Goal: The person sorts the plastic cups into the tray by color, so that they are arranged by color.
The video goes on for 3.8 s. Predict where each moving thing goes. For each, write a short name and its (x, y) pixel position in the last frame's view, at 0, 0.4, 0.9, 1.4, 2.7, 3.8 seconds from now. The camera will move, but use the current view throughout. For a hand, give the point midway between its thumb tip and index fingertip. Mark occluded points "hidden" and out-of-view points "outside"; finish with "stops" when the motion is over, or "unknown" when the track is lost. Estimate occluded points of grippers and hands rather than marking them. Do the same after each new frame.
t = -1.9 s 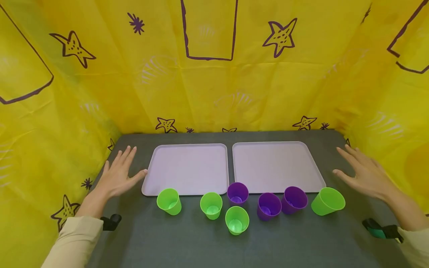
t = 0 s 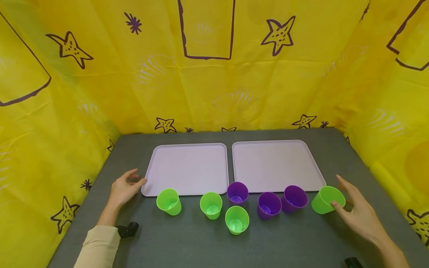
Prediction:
green plastic cup: (328, 200) (328, 200) (328, 200) (329, 200) (317, 169) (262, 146)
left hand: (136, 175) (139, 180) (140, 184) stops
right hand: (334, 191) (331, 194) (329, 196) (330, 197) (314, 166) (258, 144)

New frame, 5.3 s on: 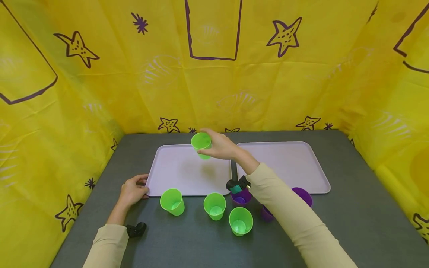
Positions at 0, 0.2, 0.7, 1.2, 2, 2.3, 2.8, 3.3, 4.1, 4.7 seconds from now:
green plastic cup: (202, 144) (196, 148) (184, 154) (175, 160) (165, 162) (162, 161) stops
right hand: (196, 142) (190, 145) (178, 152) (170, 157) (159, 158) (158, 157) (155, 155) (157, 156) (159, 171) (162, 190)

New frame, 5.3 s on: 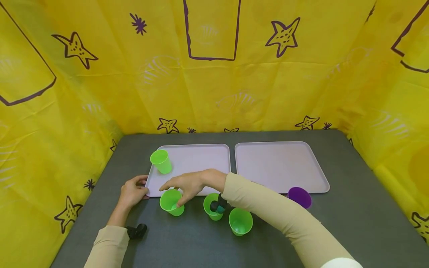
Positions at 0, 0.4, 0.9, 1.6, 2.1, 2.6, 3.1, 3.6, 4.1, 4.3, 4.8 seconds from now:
green plastic cup: (172, 203) (172, 203) (172, 203) (171, 189) (173, 178) (176, 169) (178, 165) (179, 163) stops
right hand: (165, 200) (164, 204) (164, 204) (164, 190) (167, 176) (169, 167) (171, 161) unknown

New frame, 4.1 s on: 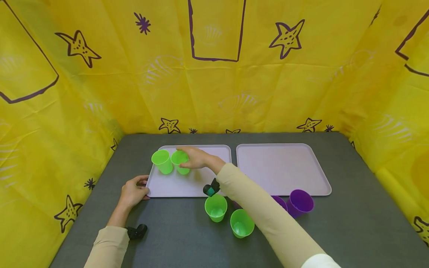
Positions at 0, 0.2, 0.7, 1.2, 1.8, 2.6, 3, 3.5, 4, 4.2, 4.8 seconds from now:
right hand: (175, 157) (175, 157) (174, 156) (176, 155) (177, 160) (197, 182) (205, 196) (211, 206) (212, 209) (212, 209) (209, 202)

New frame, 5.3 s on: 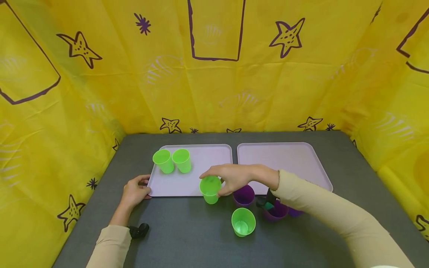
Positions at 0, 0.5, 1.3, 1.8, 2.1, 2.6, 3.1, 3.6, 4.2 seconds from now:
green plastic cup: (210, 188) (208, 178) (205, 165) (203, 161) stops
right hand: (207, 189) (203, 175) (200, 162) (198, 157) (197, 157) (198, 157) (197, 156) (200, 152) (207, 157)

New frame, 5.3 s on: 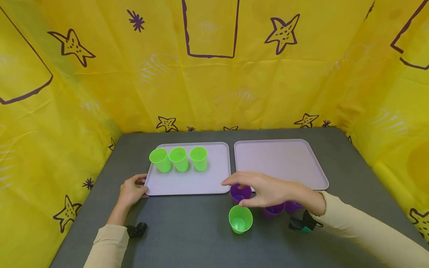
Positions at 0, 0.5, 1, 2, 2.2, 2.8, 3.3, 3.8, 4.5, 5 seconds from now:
green plastic cup: (241, 219) (241, 219) (241, 219) (239, 223) (238, 224) (233, 219) (227, 201) (223, 175) (222, 154) (220, 153)
right hand: (229, 196) (238, 214) (238, 218) (235, 226) (234, 226) (228, 221) (222, 202) (218, 175) (217, 152) (216, 150)

